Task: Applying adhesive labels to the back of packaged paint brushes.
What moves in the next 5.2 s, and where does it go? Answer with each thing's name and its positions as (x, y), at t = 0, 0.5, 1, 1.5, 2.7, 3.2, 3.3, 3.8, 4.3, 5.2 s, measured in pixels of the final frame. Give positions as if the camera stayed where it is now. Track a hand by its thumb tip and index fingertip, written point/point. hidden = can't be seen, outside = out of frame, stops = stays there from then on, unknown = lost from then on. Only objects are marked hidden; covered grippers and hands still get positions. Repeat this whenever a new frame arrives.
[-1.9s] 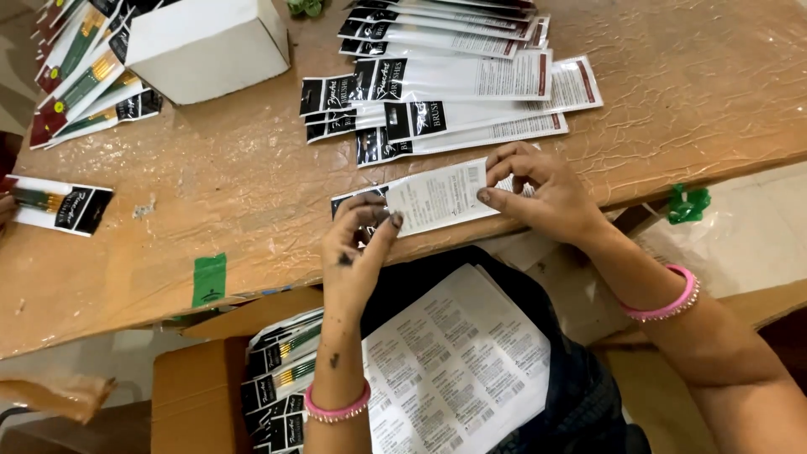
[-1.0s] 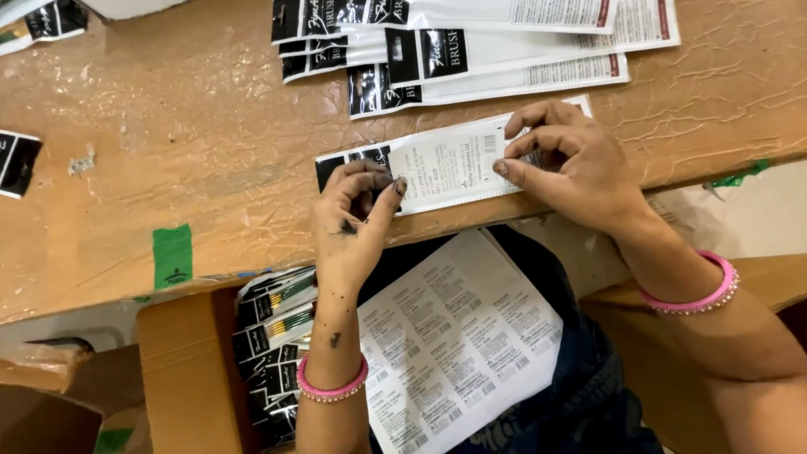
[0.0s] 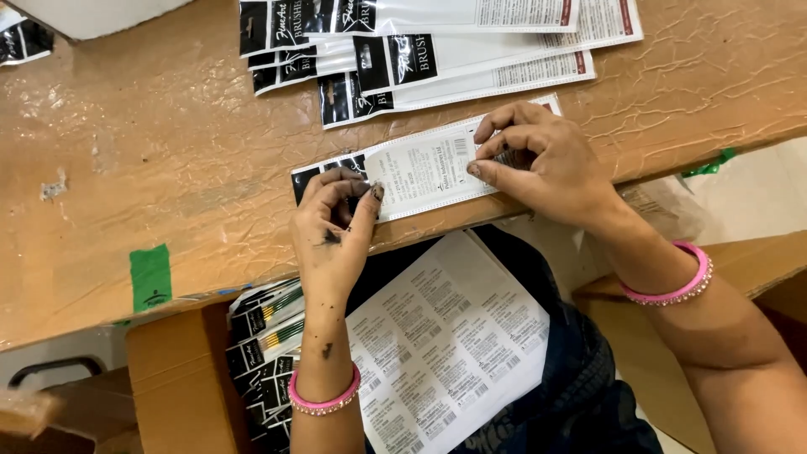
white and black brush packet: (429, 164) (429, 164) (429, 164) (436, 166) (363, 202) (292, 260) (269, 279) outside stops
white and black brush packet: (499, 47) (499, 47) (499, 47) (499, 47) (499, 47) (499, 47) (499, 47) (499, 47) (557, 119) (519, 229)
white printed adhesive label: (422, 169) (422, 170) (423, 169) (428, 170) (392, 157) (351, 175) (342, 179) (287, 202) (287, 202) hidden
white sheets of printed labels: (441, 340) (441, 340) (441, 340) (441, 340) (441, 340) (441, 340) (441, 340) (441, 340) (441, 340) (469, 382)
left hand: (375, 192)/(365, 191) (376, 192)/(366, 192) (377, 192)/(367, 191) (382, 181)/(366, 190) (347, 361)/(330, 342) (400, 299)/(387, 283) (417, 294)/(392, 276) (414, 328)/(371, 316) (423, 323)/(376, 309) (397, 391)/(347, 376)
right hand: (477, 172)/(483, 165) (477, 172)/(482, 164) (477, 170)/(482, 162) (473, 167)/(493, 163) (489, 185)/(461, 164) unknown

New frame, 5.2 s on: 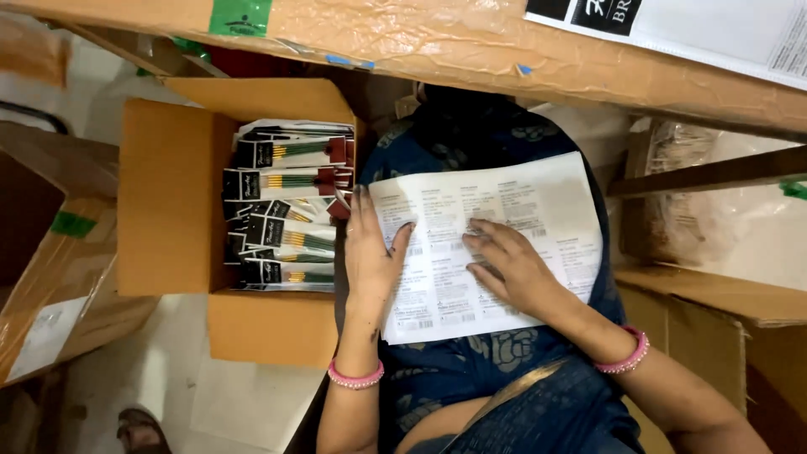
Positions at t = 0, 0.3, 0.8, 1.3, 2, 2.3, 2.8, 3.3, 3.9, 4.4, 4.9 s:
white and black brush packet: (706, 32) (706, 32) (706, 32) (706, 32) (706, 32) (706, 32) (706, 32) (669, 31) (630, 36) stops
white printed adhesive label: (522, 209) (522, 209) (522, 209) (527, 191) (524, 217) (532, 307) (600, 217) (562, 106) (627, 70) (430, 72) (349, 107)
white sheets of printed labels: (479, 248) (497, 246) (489, 252) (494, 252) (494, 243) (486, 236) (598, 234) (598, 234) (606, 218) (485, 240) (473, 252)
left hand: (407, 226)/(364, 189) (427, 229)/(396, 190) (527, 176)/(527, 145) (524, 180)/(531, 160) (518, 163)/(523, 148) (506, 154)/(511, 138) (560, 199)/(562, 183) (517, 127)/(506, 113) (565, 90)/(566, 74) (401, 103)/(388, 99) (311, 156)/(306, 160)
right hand: (472, 270)/(466, 240) (548, 214)/(594, 154) (574, 206)/(588, 195) (543, 194)/(555, 175) (524, 244)/(527, 238) (563, 333)/(574, 328) (670, 174)/(747, 115) (764, 58)/outside (704, 77)/(707, 77) (474, 257)/(474, 198) (501, 313)/(486, 290)

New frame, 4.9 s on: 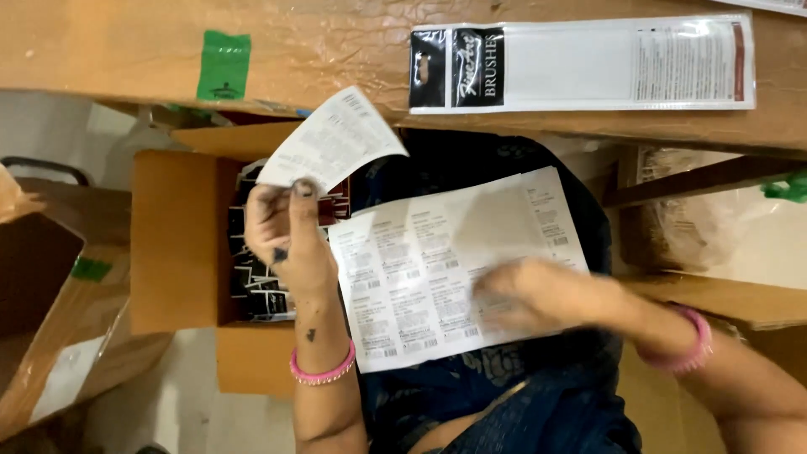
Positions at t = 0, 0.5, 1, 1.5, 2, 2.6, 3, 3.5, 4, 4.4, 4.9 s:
white and black brush packet: (581, 66) (581, 66) (581, 66) (581, 66) (581, 66) (581, 66) (581, 66) (581, 66) (581, 66) (581, 66) (572, 85)
white printed adhesive label: (333, 141) (404, 131) (477, 193) (542, 118) (552, 74) (539, 78) (531, 78) (534, 78) (530, 80) (525, 85) (526, 97)
white sheets of printed labels: (460, 267) (461, 273) (501, 266) stops
left hand: (297, 189)/(293, 192) (356, 182)/(349, 181) (447, 194)/(430, 187) (516, 124)/(518, 98) (522, 84)/(517, 67) (508, 72)/outside (502, 73)/outside (505, 79)/outside (512, 74)/(481, 1) (509, 77)/(486, 41) (534, 85)/(512, 34)
right hand: (491, 325)/(475, 304) (466, 248)/(468, 196) (563, 237)/(580, 165) (655, 105)/(659, 96) (632, 82)/outside (627, 80)/(656, 19) (615, 82)/(653, 25) (615, 82)/(648, 33) (618, 81)/(651, 41) (614, 88)/(647, 47) (576, 91)/(634, 37)

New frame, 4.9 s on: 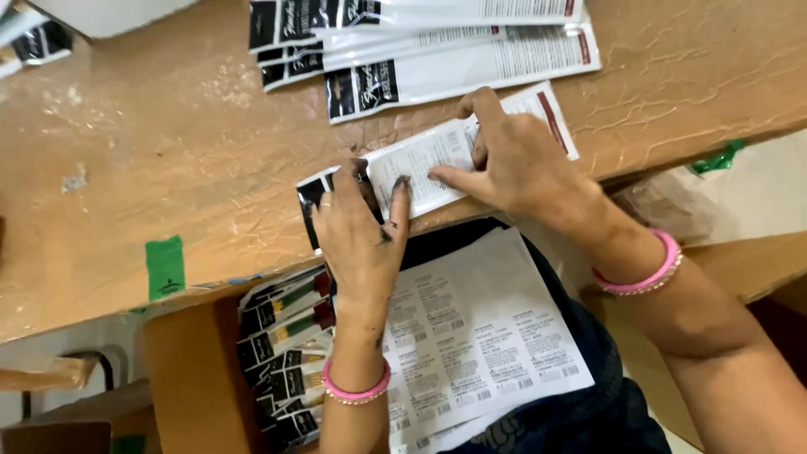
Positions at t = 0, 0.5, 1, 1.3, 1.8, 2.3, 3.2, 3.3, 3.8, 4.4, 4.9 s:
white and black brush packet: (436, 168) (443, 165) (431, 185) (330, 192) (236, 193) stops
white and black brush packet: (463, 72) (463, 72) (463, 72) (463, 72) (452, 67) (454, 96) (457, 158) stops
white printed adhesive label: (422, 170) (432, 161) (426, 179) (322, 189) (234, 187) stops
white printed adhesive label: hidden hidden hidden hidden hidden (366, 313) (368, 339) (367, 338) (370, 341) (453, 437) (424, 318)
white sheets of printed labels: (477, 338) (477, 338) (429, 349) (471, 329) (462, 326) (458, 327) (445, 338) (444, 338) (443, 347) (456, 338) (463, 353)
left hand: (398, 186)/(356, 160) (443, 190)/(429, 155) (329, 324)/(282, 310) (407, 320)/(360, 294) (393, 315)/(349, 295) (380, 325)/(334, 309) (358, 380)/(351, 355) (358, 381)/(351, 357) (347, 377)/(348, 357) (330, 338)/(329, 335) (409, 360)/(396, 344)
right hand: (439, 175)/(463, 117) (463, 150)/(461, 120) (494, 213)/(438, 192) (377, 225)/(333, 199) (464, 132)/(469, 88) (467, 123)/(478, 110) (366, 358)/(346, 348) (363, 360)/(349, 350) (365, 368)/(359, 369) (445, 417)/(441, 413) (434, 337)/(420, 299)

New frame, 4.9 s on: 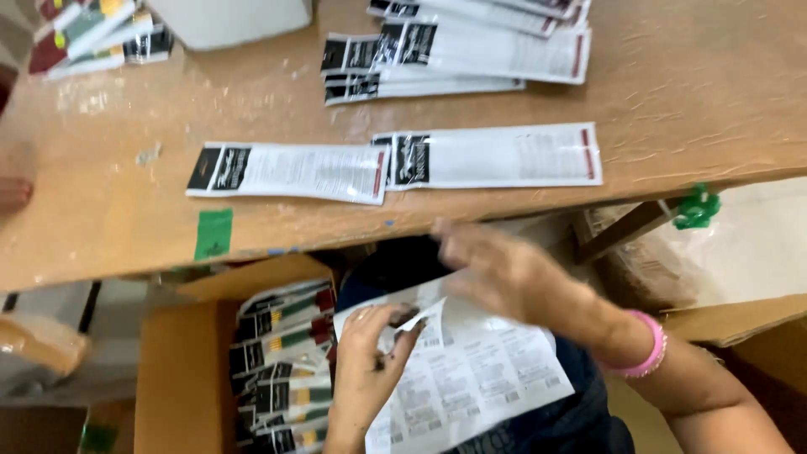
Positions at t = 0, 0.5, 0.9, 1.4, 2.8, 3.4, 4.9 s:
white printed adhesive label: (426, 315) (426, 224) (449, 211) (451, 160) (450, 172) (451, 177) (446, 181)
left hand: (420, 332)/(409, 316) (428, 256)/(408, 223) (425, 228)/(420, 220) (427, 175)/(414, 157) (424, 168)/(405, 150) (425, 171)/(389, 142) (428, 175)/(403, 158)
right hand: (451, 297)/(448, 250) (481, 269)/(474, 233) (517, 199)/(522, 191) (510, 158)/(507, 149) (503, 162)/(519, 125) (501, 166)/(520, 137) (498, 170)/(517, 146)

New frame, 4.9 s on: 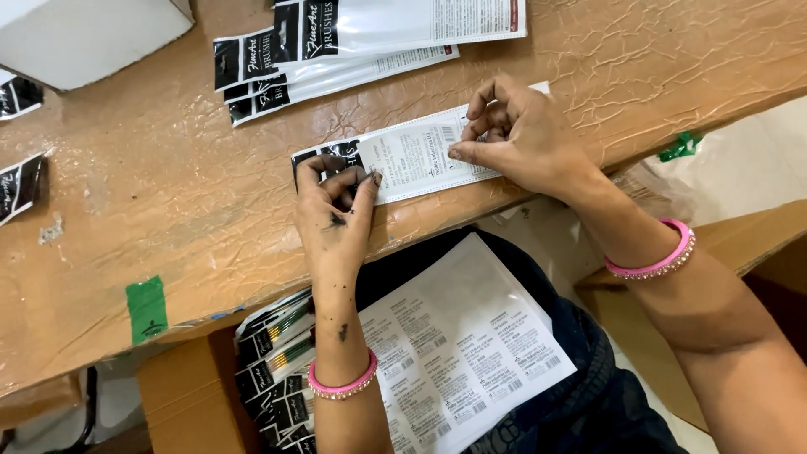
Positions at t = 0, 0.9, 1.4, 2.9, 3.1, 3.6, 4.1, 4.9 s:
white and black brush packet: (424, 151) (424, 151) (352, 223) (51, 365) stops
white printed adhesive label: (411, 156) (424, 138) (401, 150) (246, 146) hidden hidden hidden hidden
white sheets of printed labels: (460, 351) (460, 351) (428, 385) (416, 349) (404, 348) (408, 386) (404, 361) (412, 351)
left hand: (372, 177)/(339, 163) (399, 170)/(373, 131) (390, 344)/(343, 328) (397, 318)/(388, 305) (377, 327)/(364, 324) (343, 375)/(314, 349) (345, 380)/(335, 347) (342, 355)/(347, 336)
right hand: (455, 152)/(473, 116) (458, 177)/(453, 119) (414, 217)/(378, 210) (429, 266)/(399, 250) (412, 291)/(385, 269) (404, 305)/(375, 276) (361, 353)/(334, 339) (385, 341)/(359, 340)

